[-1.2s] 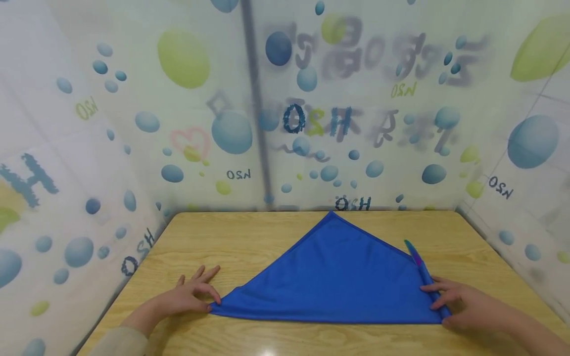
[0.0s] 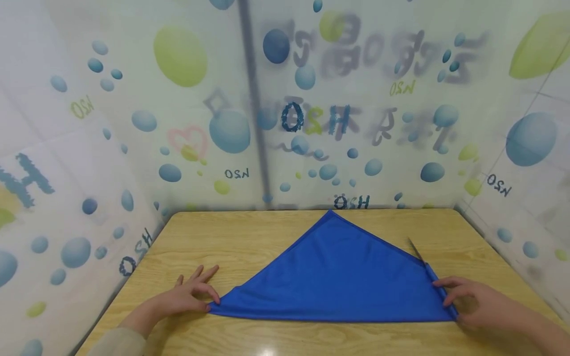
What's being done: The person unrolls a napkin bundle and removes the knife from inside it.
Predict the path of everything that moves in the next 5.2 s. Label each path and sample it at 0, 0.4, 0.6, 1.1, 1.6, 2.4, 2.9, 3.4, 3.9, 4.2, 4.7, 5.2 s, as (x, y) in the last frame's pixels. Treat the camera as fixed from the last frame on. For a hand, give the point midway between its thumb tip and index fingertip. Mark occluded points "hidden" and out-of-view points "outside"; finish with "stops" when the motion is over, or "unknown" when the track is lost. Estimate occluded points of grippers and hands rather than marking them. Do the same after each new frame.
iridescent table knife: (433, 276) (438, 275) (438, 275) (438, 275) (444, 275) (448, 276) (450, 276) (454, 276) (457, 277) stops
right hand: (445, 314) (449, 313) (441, 310) (443, 312) (450, 311) (453, 313) (460, 312) (464, 310) (474, 310) stops

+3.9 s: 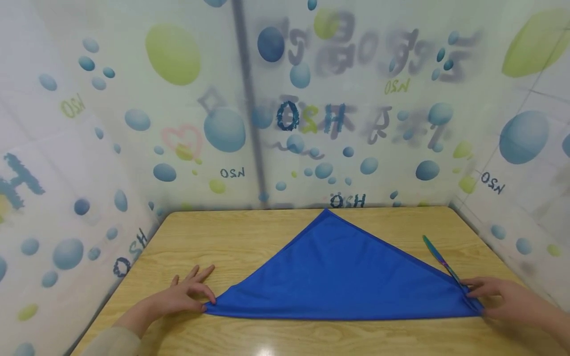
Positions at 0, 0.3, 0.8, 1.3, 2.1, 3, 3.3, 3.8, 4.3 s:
iridescent table knife: (452, 274) (451, 273) (451, 273) (456, 273) (463, 274) stops
right hand: (468, 306) (464, 307) (460, 308) (464, 307) (468, 307) (462, 280) (458, 278) stops

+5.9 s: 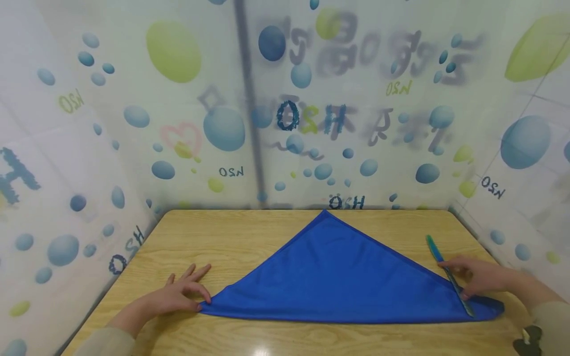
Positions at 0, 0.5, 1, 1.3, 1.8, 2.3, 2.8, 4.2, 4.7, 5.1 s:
iridescent table knife: (449, 275) (449, 274) (436, 268) (436, 269) (441, 269) (447, 270) stops
right hand: (446, 282) (443, 280) (432, 276) (434, 276) (440, 280) (444, 272) (437, 268) (436, 274) (436, 274) (438, 279)

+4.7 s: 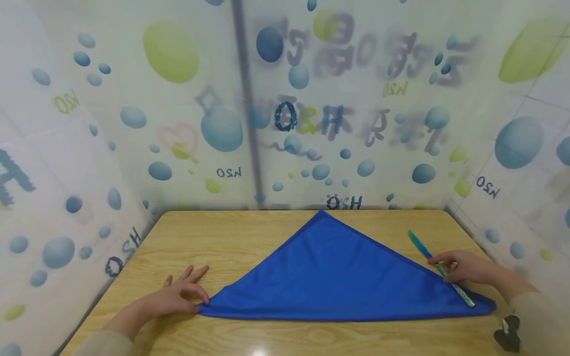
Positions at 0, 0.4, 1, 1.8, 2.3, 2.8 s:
iridescent table knife: (440, 268) (442, 270) (443, 259) (435, 243) (431, 241) (428, 243)
right hand: (432, 273) (435, 278) (439, 264) (431, 244) stops

